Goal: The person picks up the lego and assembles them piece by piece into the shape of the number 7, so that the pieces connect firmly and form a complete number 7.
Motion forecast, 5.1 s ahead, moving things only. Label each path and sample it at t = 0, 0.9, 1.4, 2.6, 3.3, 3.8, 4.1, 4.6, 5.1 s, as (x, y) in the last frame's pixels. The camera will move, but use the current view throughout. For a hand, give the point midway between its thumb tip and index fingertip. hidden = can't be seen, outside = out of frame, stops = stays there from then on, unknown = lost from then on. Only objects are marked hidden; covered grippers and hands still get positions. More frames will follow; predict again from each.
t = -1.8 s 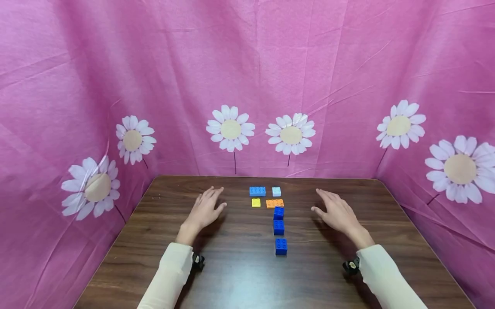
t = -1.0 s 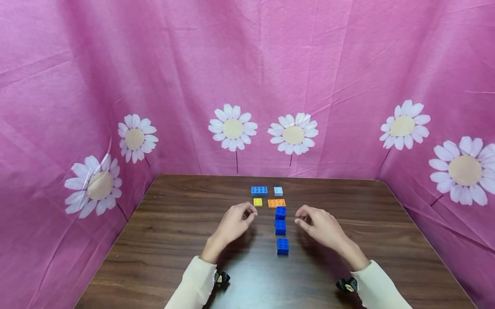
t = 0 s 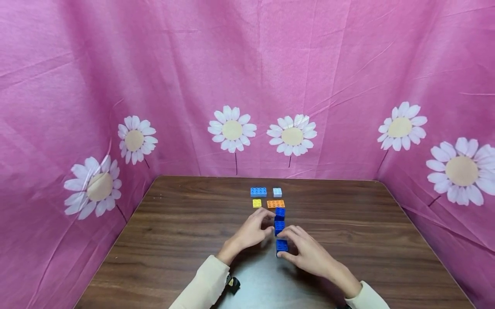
dark blue square brick: (282, 246) (282, 249) (281, 250) (278, 221) (271, 220) stops
dark blue square brick: (279, 227) (277, 228) (276, 227) (270, 229) stops
left hand: (280, 224) (284, 233) (286, 231) (279, 232) (276, 233) stops
right hand: (283, 249) (284, 252) (283, 252) (280, 226) (272, 224) stops

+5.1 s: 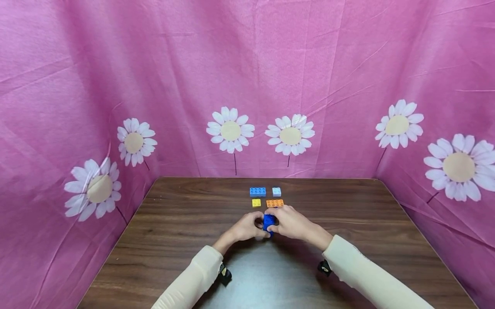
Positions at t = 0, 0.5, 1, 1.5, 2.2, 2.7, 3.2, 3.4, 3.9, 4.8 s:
left hand: (275, 233) (274, 232) (274, 232) (274, 232) (274, 232) (275, 231) (275, 223) stops
right hand: (271, 225) (270, 226) (270, 226) (270, 226) (269, 226) (273, 225) (275, 223) (278, 221) (286, 210) (282, 213)

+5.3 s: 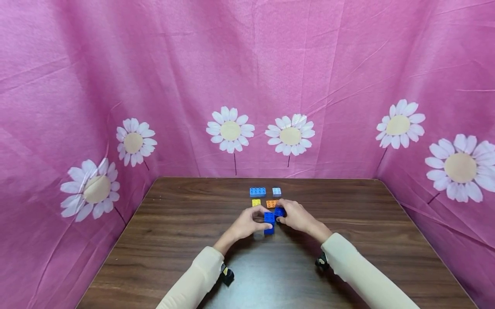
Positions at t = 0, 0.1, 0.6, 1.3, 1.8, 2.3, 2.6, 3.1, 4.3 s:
dark blue square brick: (279, 212) (279, 212) (279, 213) (281, 207) (280, 204) (275, 204) (272, 207) (270, 210) (269, 211)
right hand: (281, 214) (281, 214) (282, 215) (282, 210) (281, 208) (277, 208) (274, 209) (271, 214) (272, 214)

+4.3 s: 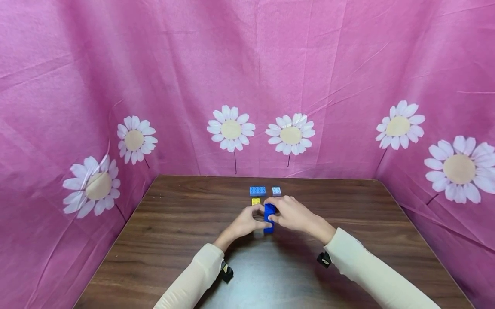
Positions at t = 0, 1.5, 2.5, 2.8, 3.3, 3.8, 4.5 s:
left hand: (275, 222) (276, 223) (275, 223) (276, 222) (279, 220) (280, 220) (280, 211)
right hand: (271, 213) (271, 214) (280, 205) (282, 201) (282, 204) stops

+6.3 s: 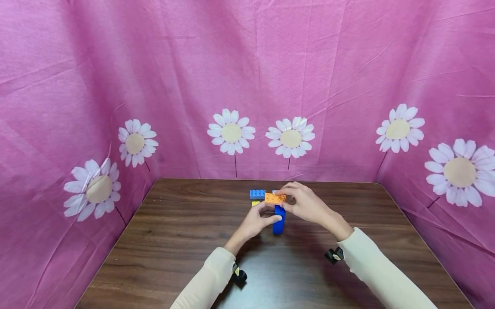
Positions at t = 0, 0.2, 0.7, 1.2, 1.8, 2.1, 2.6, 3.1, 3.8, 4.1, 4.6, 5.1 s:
dark blue square brick: (280, 222) (281, 222) (282, 221) (282, 222) (282, 222) (282, 222) (283, 222) (285, 223) (302, 219) stops
dark blue square brick: (278, 231) (279, 229) (280, 229) (280, 229) (281, 229) (280, 229) (280, 230) (282, 230) (301, 225) stops
dark blue square brick: (280, 211) (281, 211) (283, 214) (283, 214) (284, 215) (284, 215) (282, 216) (283, 216) (302, 211) stops
orange rectangular brick: (275, 198) (275, 200) (277, 205) (277, 206) (277, 206) (277, 206) (277, 206) (279, 207) (300, 203) stops
left hand: (285, 212) (286, 212) (288, 212) (288, 213) (287, 213) (287, 214) (287, 215) (288, 216) (272, 216) (266, 217) (262, 218) (252, 210)
right hand: (283, 201) (284, 202) (286, 207) (286, 209) (285, 210) (285, 211) (286, 210) (287, 212) (309, 206) (310, 206) (312, 204) (285, 213)

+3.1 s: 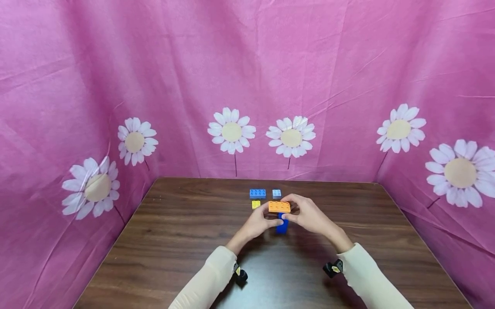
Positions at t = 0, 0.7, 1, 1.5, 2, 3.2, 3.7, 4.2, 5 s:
dark blue square brick: (285, 223) (302, 219) stops
dark blue square brick: (282, 230) (301, 225) stops
dark blue square brick: (283, 215) (302, 211) stops
orange rectangular brick: (279, 207) (301, 203) stops
left hand: (288, 216) (272, 216) (266, 217) (262, 217) (252, 209) (257, 191) (259, 196) (260, 199) (260, 200)
right hand: (287, 212) (309, 206) (310, 206) (312, 204) (285, 213) (259, 206) (261, 213) (261, 219) (261, 219)

